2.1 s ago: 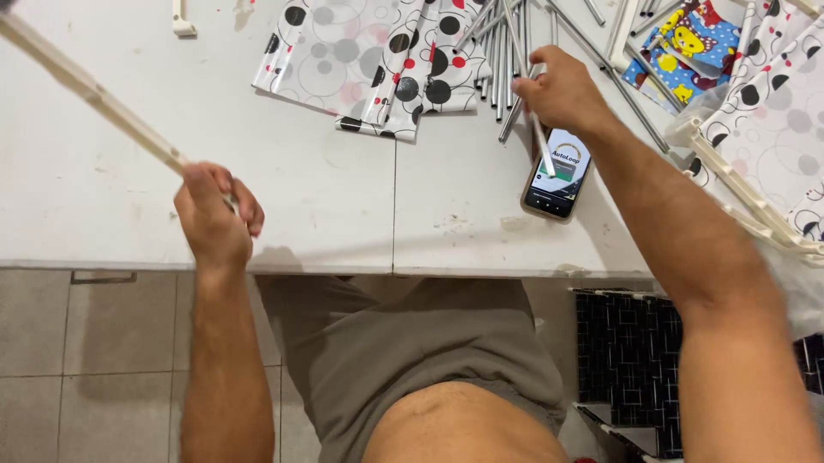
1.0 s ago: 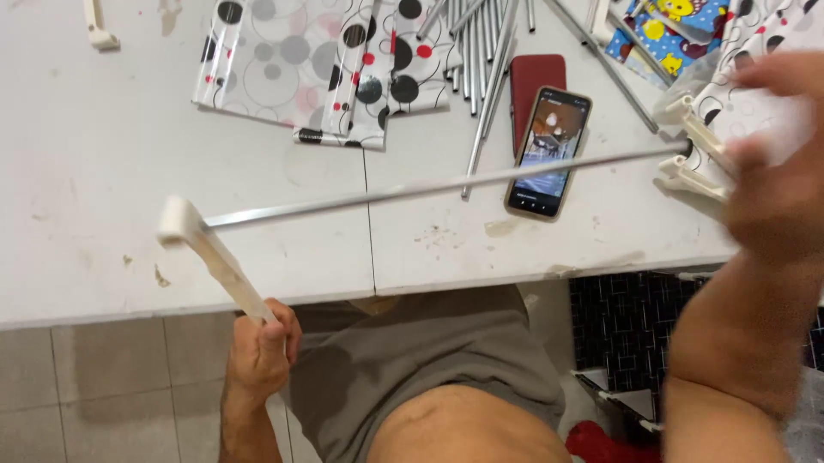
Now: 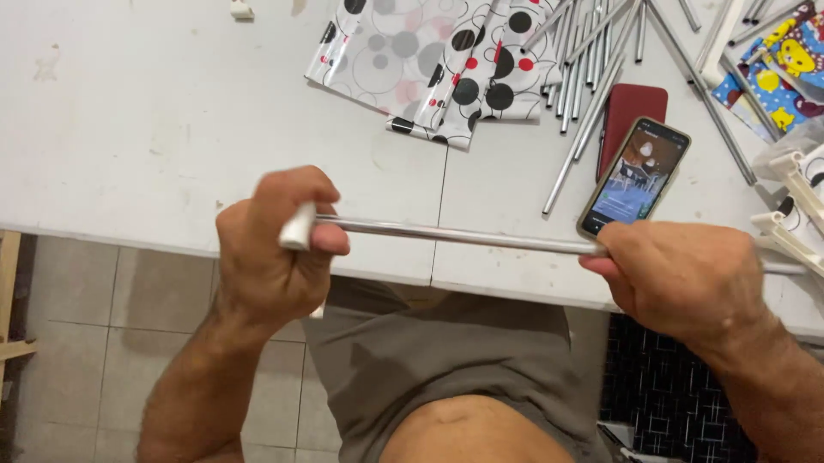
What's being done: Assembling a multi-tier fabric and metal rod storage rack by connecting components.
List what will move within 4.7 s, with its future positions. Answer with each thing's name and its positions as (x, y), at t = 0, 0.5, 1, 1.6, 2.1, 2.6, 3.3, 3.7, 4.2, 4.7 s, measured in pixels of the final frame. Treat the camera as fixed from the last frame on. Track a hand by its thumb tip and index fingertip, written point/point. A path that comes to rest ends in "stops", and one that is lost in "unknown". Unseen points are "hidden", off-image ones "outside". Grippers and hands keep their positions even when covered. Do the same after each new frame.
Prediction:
cream plastic side bracket: (304, 251) (245, 330) (386, 378) (272, 172) outside outside stops
silver metal rod: (541, 243) (517, 288) (622, 107) (531, 67) stops
polka-dot fabric sheet: (390, 58) (390, 58) (390, 58) (390, 58) (390, 58) (419, 28) stops
polka-dot fabric sheet: outside outside outside outside outside outside outside outside outside (405, 243)
cream plastic side bracket: (805, 193) (805, 193) (805, 193) (805, 193) (805, 193) (805, 193) (805, 193) outside outside outside
left hand: (333, 241)/(330, 197) (280, 323)/(257, 269) (359, 290)/(366, 268) (293, 230)/(280, 199) outside (365, 14)/outside (425, 214)/(413, 183) (436, 316)/(438, 305) (449, 333)/(452, 324) (457, 386)/(435, 359)
right hand: (592, 264)/(622, 258) (582, 297)/(604, 290) (613, 132)/(633, 62) (569, 168)/(584, 127) (662, 284)/(672, 272) (661, 284)/(667, 269) (660, 274)/(672, 265) (810, 216)/outside outside (633, 329)/(623, 292)

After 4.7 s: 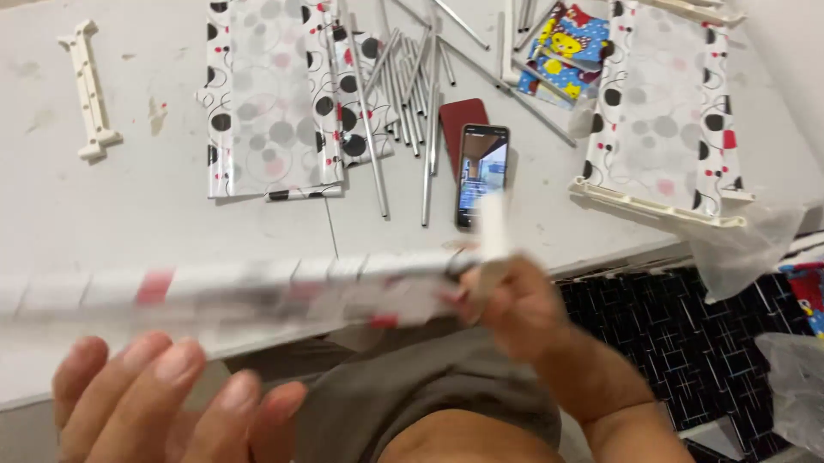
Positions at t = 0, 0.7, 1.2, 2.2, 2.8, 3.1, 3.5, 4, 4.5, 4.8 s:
polka-dot fabric sheet: (245, 296) (125, 423) (130, 420) (103, 447) (182, 425) (166, 437) (188, 357) outside outside outside
cream plastic side bracket: (489, 251) (390, 337) (396, 340) (383, 335) (320, 308) (296, 281) (370, 317) (391, 358) (420, 356) hidden
cream plastic side bracket: hidden (35, 459) outside outside outside outside outside outside outside outside
left hand: (297, 395)/(257, 378) (346, 353)/(335, 348) (346, 364)/(334, 368) (352, 377)/(344, 409) (262, 311)/(238, 338) (231, 237)/(191, 286) (346, 438)/(284, 388) (333, 362)/(324, 370) (349, 372)/(345, 402) (348, 377)/(349, 405)
right hand: (505, 296)/(488, 270) (372, 354)/(361, 319) (358, 399)/(355, 346) (388, 381)/(412, 374) (362, 382)/(352, 385) (354, 435)/(344, 408) (319, 362)/(327, 347) (372, 377)/(358, 365) (397, 386)/(412, 380) (402, 391)/(417, 387)

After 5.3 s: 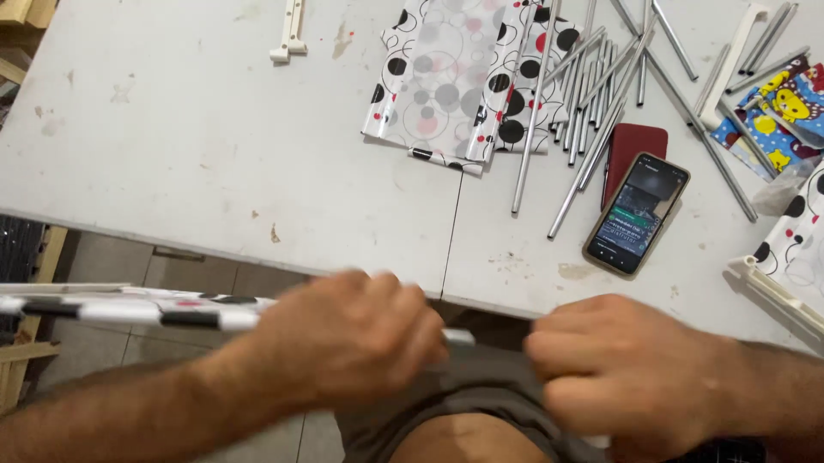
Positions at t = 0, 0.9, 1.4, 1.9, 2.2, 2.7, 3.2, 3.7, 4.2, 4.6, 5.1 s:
polka-dot fabric sheet: (193, 311) (321, 213) (324, 209) (324, 209) (324, 209) (333, 227) (353, 240) (510, 140) (473, 63) (459, 52) (428, 76)
cream plastic side bracket: hidden (504, 189) (314, 144) (245, 35) (254, 23) stops
cream plastic side bracket: (58, 288) (202, 190) (194, 188) (201, 194) (204, 196) (209, 200) (187, 224) outside (99, 349) (149, 323) (203, 295)
silver metal rod: hidden hidden hidden hidden hidden hidden hidden hidden (258, 281) (325, 286) (428, 275)
silver metal rod: hidden hidden hidden hidden hidden hidden hidden outside (66, 169) (115, 147) (266, 100)
left hand: (446, 337)/(405, 330) (441, 307)/(427, 272) (349, 172)/(360, 166) (236, 55)/(236, 49) (242, 36)/(232, 13) (209, 221)/(199, 229) (196, 249)/(192, 249) (4, 400)/(27, 391) (109, 359)/(130, 353) (159, 332)/(180, 328) (212, 305)/(237, 304)
right hand: (576, 413)/(581, 393) (592, 256)/(594, 241) (475, 267)/(488, 213) (504, 278)/(507, 273) (506, 276)/(509, 273) (455, 268)/(462, 255) (463, 249)/(475, 266) (644, 133)/(646, 101) (505, 97)/(531, 87) (495, 106)/(494, 120) (452, 226)/(473, 187)

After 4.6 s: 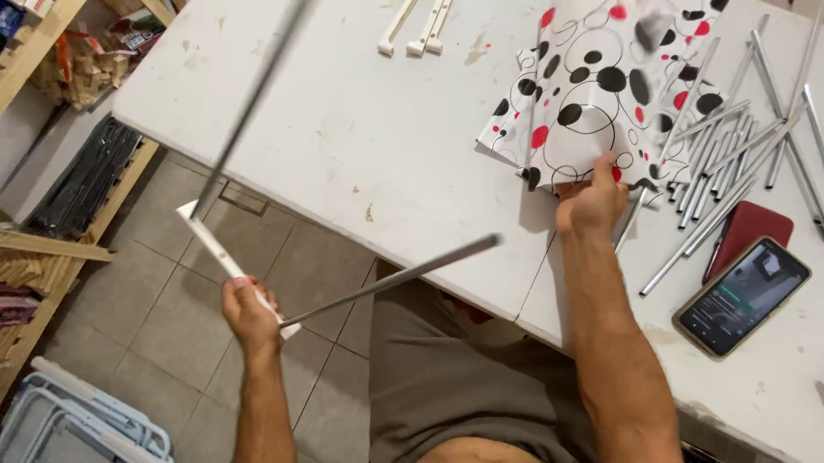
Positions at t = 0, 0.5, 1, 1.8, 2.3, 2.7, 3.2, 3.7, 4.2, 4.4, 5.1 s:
polka-dot fabric sheet: (599, 96) (561, 116) stops
cream plastic side bracket: (232, 268) (290, 256) (458, 195) (323, 114) (456, 100) (462, 90) (443, 68) (261, 88) (392, 193) (394, 189) (559, 246)
silver metal rod: (390, 280) (501, 300) (675, 284) (569, 286) (551, 283) (571, 269) (567, 268) (752, 181) (654, 183) stops
silver metal rod: (254, 103) (397, 95) (605, 61) (577, 14) (691, 149) (757, 42) (791, 33) (640, 124) (568, 168) (581, 210) (636, 336)
left hand: (238, 279)/(255, 280) (295, 268)/(312, 274) (491, 239)/(481, 236) (358, 171)/(351, 168) (438, 171)/(424, 144) (454, 158)/(442, 145) (440, 127)/(426, 129) (259, 120)/(264, 131) (389, 243)/(391, 253) (394, 245)/(388, 244) (537, 265)/(552, 211)
right hand: (614, 155)/(605, 168) (548, 261)/(572, 227) (727, 282)/(648, 292) (817, 361)/(770, 347) (594, 310)/(622, 343) (625, 300)/(661, 318) (648, 302)/(685, 333) (743, 275)/(737, 277) (759, 210)/(734, 203) outside/(737, 285) (748, 406)/(706, 429)

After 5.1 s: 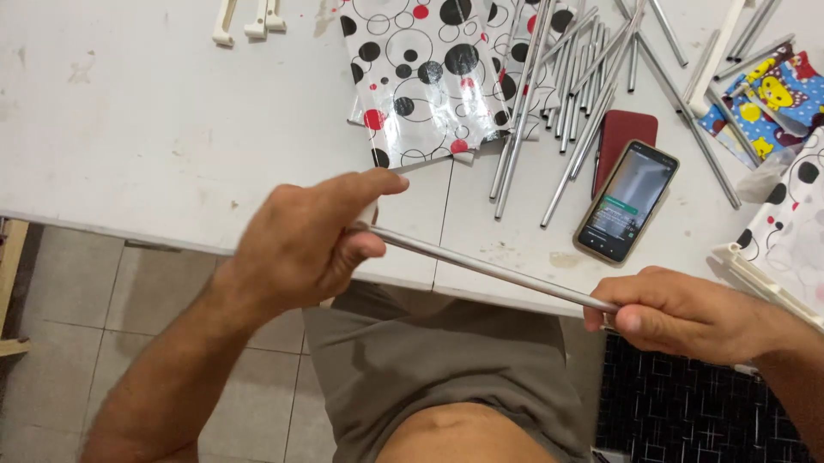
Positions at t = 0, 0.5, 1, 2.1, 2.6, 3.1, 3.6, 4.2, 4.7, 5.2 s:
polka-dot fabric sheet: (418, 75) (418, 75) (418, 75) (418, 75) (418, 75) (418, 75) (424, 58) (433, 65) stops
cream plastic side bracket: (360, 225) (306, 267) (226, 316) (390, 365) (299, 192) outside (288, 10) stops
silver metal rod: (515, 277) (502, 270) (452, 346) (575, 128) (530, 108) stops
polka-dot shelf panel with brackets: (788, 225) (788, 225) (788, 225) (788, 225) (788, 225) (788, 225) (788, 225) (788, 225) (513, 237) (359, 244)
left hand: (376, 244)/(394, 177) (324, 215)/(341, 200) (228, 346)/(247, 301) (373, 318)/(401, 290) (314, 263)/(303, 233) (298, 51)/(286, 14) (373, 99)/(351, 53) (411, 147)/(404, 114) (318, 225)/(300, 207) (424, 330)/(397, 280)
right hand: (624, 309)/(604, 337) (609, 300)/(635, 292) (611, 370)/(622, 374) (568, 159)/(572, 122) (577, 224)/(579, 203) (538, 289)/(534, 287) (533, 285)/(531, 285) (759, 315)/(794, 287) unknown

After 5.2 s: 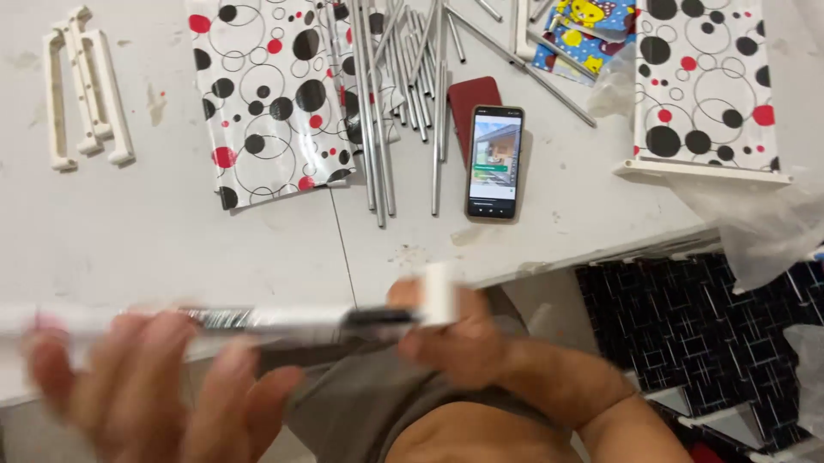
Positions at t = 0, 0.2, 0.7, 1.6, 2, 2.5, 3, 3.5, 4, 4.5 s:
polka-dot shelf panel with brackets: (219, 322) (278, 380) (292, 393) (178, 427) (168, 438) (139, 456) (131, 441) (127, 460) outside (125, 454)
left hand: (289, 384)/(241, 350) (293, 335)/(279, 308) (315, 332)/(314, 319) (363, 381)/(337, 408) (339, 386)/(329, 428) (353, 407)/(352, 442) (361, 405)/(341, 430) (354, 416)/(349, 458) (370, 432)/(363, 455) (342, 417)/(324, 458)
right hand: (407, 343)/(424, 332) (416, 332)/(416, 311) (500, 165)/(506, 133) (379, 418)/(389, 387) (373, 384)/(409, 388) (389, 410)/(428, 396) (379, 435)/(404, 409) (389, 451)/(430, 418) outside/(448, 425) (374, 447)/(387, 430)

